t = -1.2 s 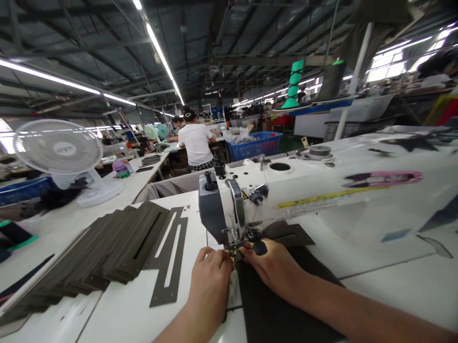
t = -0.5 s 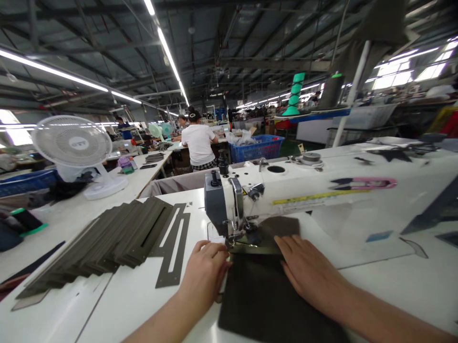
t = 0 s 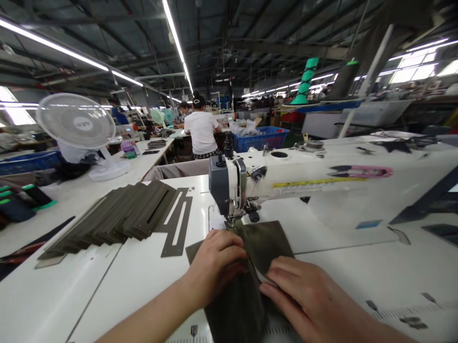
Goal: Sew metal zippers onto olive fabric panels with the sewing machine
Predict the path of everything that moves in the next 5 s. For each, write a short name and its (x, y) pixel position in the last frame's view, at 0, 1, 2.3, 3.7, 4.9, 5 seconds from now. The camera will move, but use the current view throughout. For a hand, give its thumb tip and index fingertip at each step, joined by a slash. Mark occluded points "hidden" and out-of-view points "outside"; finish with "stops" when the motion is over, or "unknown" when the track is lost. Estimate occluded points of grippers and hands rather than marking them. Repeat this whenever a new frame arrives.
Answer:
olive fabric panel with metal zipper: (250, 262) (260, 273) (253, 270) (252, 270) (252, 254) (251, 255)
left hand: (248, 265)/(249, 260) (232, 279)/(240, 289) (225, 239)/(234, 234) (227, 245)/(235, 239) (229, 253)/(239, 249) (230, 255)/(240, 252)

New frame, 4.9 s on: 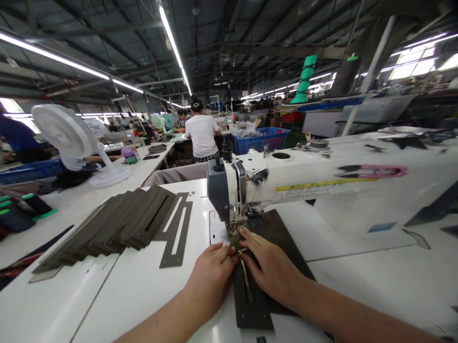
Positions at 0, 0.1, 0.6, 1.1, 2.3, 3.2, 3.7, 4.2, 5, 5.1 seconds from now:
olive fabric panel with metal zipper: (256, 265) (255, 266) (256, 259) (256, 257) (259, 244) (260, 237) (254, 236) (258, 236) (260, 226) (259, 226)
left hand: (232, 264)/(243, 259) (233, 266)/(243, 262) (235, 266)/(244, 261) (238, 266)/(245, 263) (229, 254)/(239, 248) (228, 254)/(241, 248) (237, 255)/(232, 257) (234, 256)/(239, 259) (230, 248)/(236, 248) (231, 247)/(236, 247)
right hand: (247, 253)/(237, 245) (249, 253)/(237, 244) (246, 246)/(242, 250) (247, 244)/(240, 240) unknown

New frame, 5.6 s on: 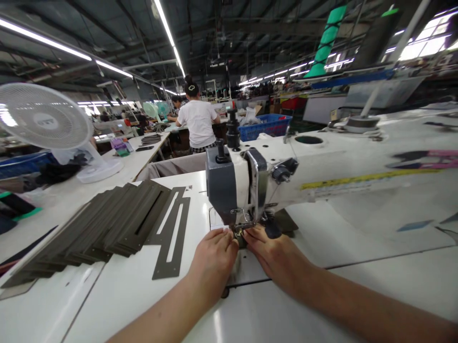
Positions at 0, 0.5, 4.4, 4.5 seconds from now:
olive fabric panel with metal zipper: (266, 229) (267, 224) (297, 266) (290, 255)
left hand: (235, 244)/(239, 247) (235, 241)/(238, 244) outside/(308, 284) (327, 329)/(313, 284)
right hand: (251, 239)/(241, 241) (252, 239)/(244, 241) (384, 316)/(356, 280) (367, 274)/(346, 268)

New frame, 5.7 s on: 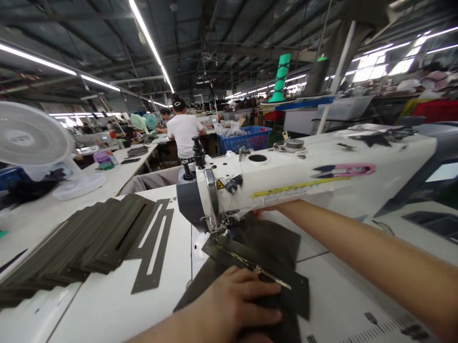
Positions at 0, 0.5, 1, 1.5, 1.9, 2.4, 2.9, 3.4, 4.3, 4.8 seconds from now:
olive fabric panel with metal zipper: (254, 265) (260, 248) (259, 258) (255, 255) (255, 250) (261, 249) (260, 249) (259, 254) (254, 249) (247, 251)
left hand: outside/(296, 329) (290, 326)/(319, 307) (215, 266)/(219, 262) (210, 253)/(216, 250) (215, 260)/(221, 255) (214, 258)/(219, 255) (212, 256)/(219, 252) (215, 258)/(221, 254) (211, 253)/(216, 253) (212, 258)/(216, 260)

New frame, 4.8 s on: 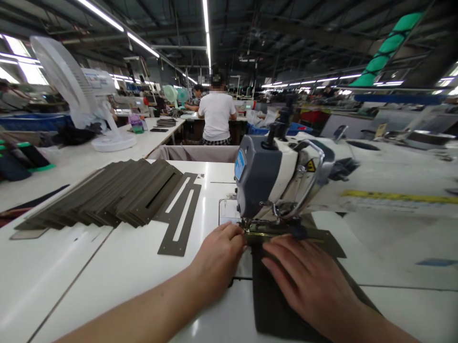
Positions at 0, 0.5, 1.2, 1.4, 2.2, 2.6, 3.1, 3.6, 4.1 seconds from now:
olive fabric panel with metal zipper: (293, 250) (301, 250) (300, 249) (301, 246) (299, 244) (297, 245) (298, 247) (327, 295) outside
left hand: (243, 243)/(247, 247) (250, 241)/(251, 245) (247, 235)/(254, 240) (250, 233)/(254, 239) (247, 231)/(251, 237) (246, 233)/(252, 236) (246, 235)/(254, 237) (248, 291)/(265, 285) outside
right hand: (268, 259)/(260, 250) (263, 248)/(252, 236) (263, 245)/(252, 233) (262, 244)/(252, 234) (261, 240)/(249, 228) (262, 241)/(252, 231) (261, 243)/(250, 232) outside/(278, 264) outside

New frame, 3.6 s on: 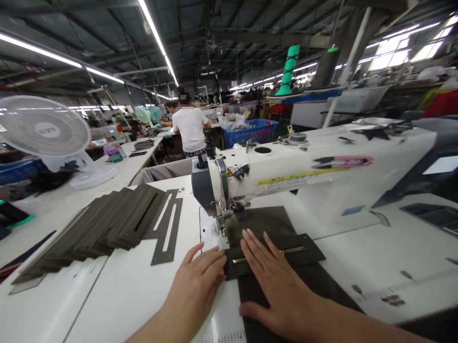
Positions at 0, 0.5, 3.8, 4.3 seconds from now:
olive fabric panel with metal zipper: (273, 257) (270, 302) hidden hidden
olive slotted facing strip: (167, 231) (167, 231) hidden (195, 253)
left hand: (221, 272)/(233, 265) outside/(251, 338) unknown
right hand: (244, 308)/(241, 247) (306, 324)/(284, 321) unknown

